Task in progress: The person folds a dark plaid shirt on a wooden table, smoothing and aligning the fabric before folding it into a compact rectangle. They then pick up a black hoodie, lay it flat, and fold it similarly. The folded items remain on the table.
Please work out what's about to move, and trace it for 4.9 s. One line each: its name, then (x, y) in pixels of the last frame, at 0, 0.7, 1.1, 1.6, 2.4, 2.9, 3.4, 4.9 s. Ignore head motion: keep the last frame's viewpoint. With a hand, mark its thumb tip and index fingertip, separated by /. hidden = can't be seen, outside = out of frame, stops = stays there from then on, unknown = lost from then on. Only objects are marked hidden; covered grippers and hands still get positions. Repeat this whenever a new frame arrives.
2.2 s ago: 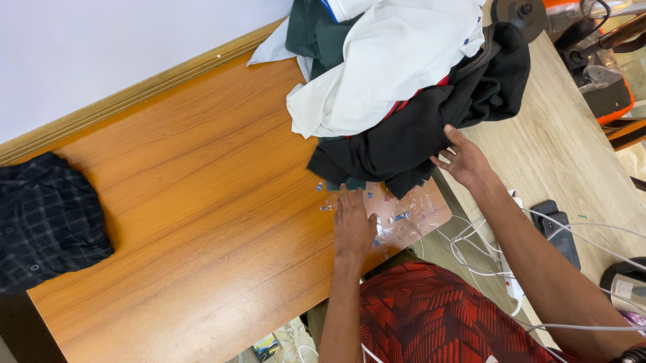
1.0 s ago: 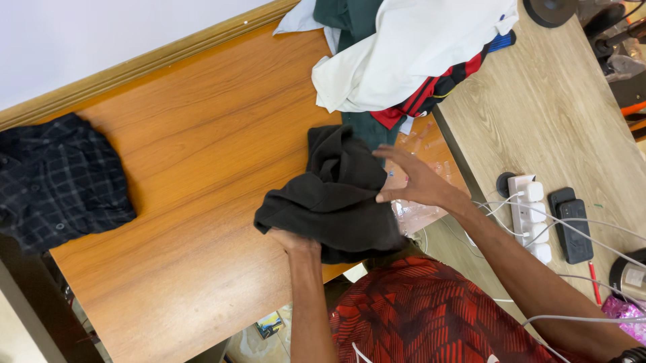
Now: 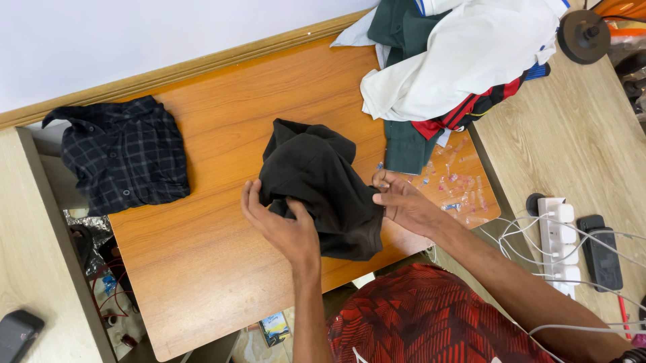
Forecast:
black sweatshirt with white logo: (321, 187) (320, 176) (326, 178) (352, 97) (344, 180) (347, 191) (380, 282) (294, 140)
left hand: (287, 196)/(256, 181) (351, 201)/(358, 183) (303, 196)/(290, 178) (259, 125)/(271, 107) (324, 240)/(327, 241) (338, 258)/(340, 253) (378, 338)/(375, 328) (274, 194)/(251, 162)
right hand: (376, 199)/(378, 188) (376, 214)/(369, 175) (403, 159)/(404, 138) (484, 75)/(483, 59) (425, 210)/(400, 187) (423, 224)/(398, 208) (475, 276)/(456, 269) (382, 182)/(379, 149)

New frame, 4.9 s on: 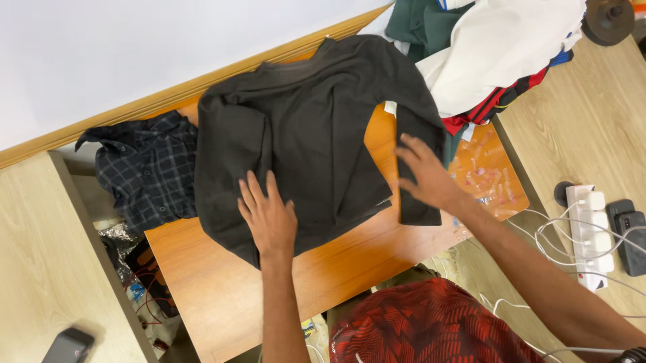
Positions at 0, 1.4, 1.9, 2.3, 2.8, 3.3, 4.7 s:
black sweatshirt with white logo: (308, 146) (325, 160) (332, 176) (332, 174) (333, 179) (335, 168) (381, 154)
left hand: (291, 202)/(267, 171) (314, 269)/(305, 260) (322, 293)/(310, 290) (270, 278)/(255, 285) (259, 257)/(249, 257) (373, 226)/(366, 211) (403, 266)/(385, 256)
right hand: (398, 183)/(395, 150) (414, 222)/(425, 223) (423, 252)/(426, 245) (421, 235)/(428, 226) (389, 253)/(379, 232) (361, 244)/(352, 208) (570, 78)/(541, 79)

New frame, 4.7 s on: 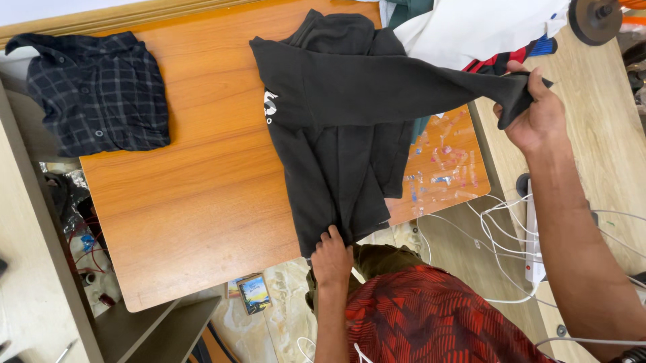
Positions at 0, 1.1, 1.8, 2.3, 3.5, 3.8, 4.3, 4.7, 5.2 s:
black sweatshirt with white logo: (341, 126) (317, 133) (311, 166) (298, 173) (295, 141) stops
left hand: (350, 247)/(332, 234) (241, 228)/(231, 228) (170, 204)/(165, 202) (167, 211)/(155, 225) (170, 167)/(129, 130) (200, 189)/(150, 184) (208, 205)/(177, 195) (330, 221)/(319, 208) (364, 200)/(357, 193)
right hand: (544, 68)/(515, 66) (347, 168)/(344, 141) (348, 259)/(367, 209) (333, 114)/(350, 92) (381, 106)/(396, 68) (361, 147)/(379, 130) (354, 196)/(352, 176) (368, 207)/(370, 198) (385, 186)/(373, 169)

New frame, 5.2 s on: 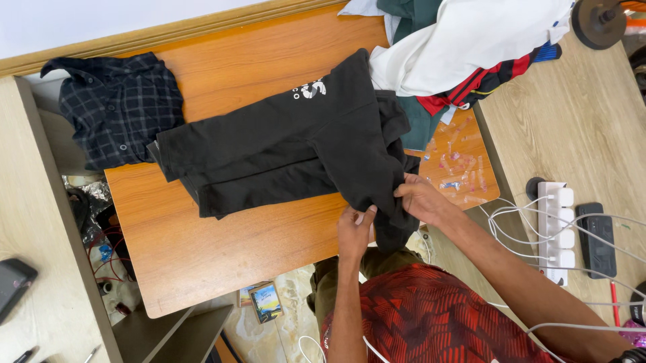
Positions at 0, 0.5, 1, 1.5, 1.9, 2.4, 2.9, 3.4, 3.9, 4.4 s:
black sweatshirt with white logo: (308, 149) (309, 146) (313, 149) (315, 151) (319, 151) (321, 152) (310, 143) (289, 145) (289, 149) (295, 156)
left hand: (375, 205)/(367, 199) (369, 199)/(370, 197) (396, 215)/(393, 209) (373, 203)/(363, 200) (419, 231)/(413, 227) (380, 204)/(351, 208) (368, 207)/(345, 191) (164, 152)/(171, 144) (141, 190)/(141, 191) (197, 211)/(165, 223)
right hand: (394, 192)/(382, 175) (404, 210)/(393, 199) (413, 193)/(398, 179) (406, 215)/(405, 221) (419, 199)/(402, 186) (407, 204)/(407, 205) (367, 244)/(360, 232) (359, 197)/(359, 182) (364, 197)/(366, 182) (385, 177)/(401, 172)

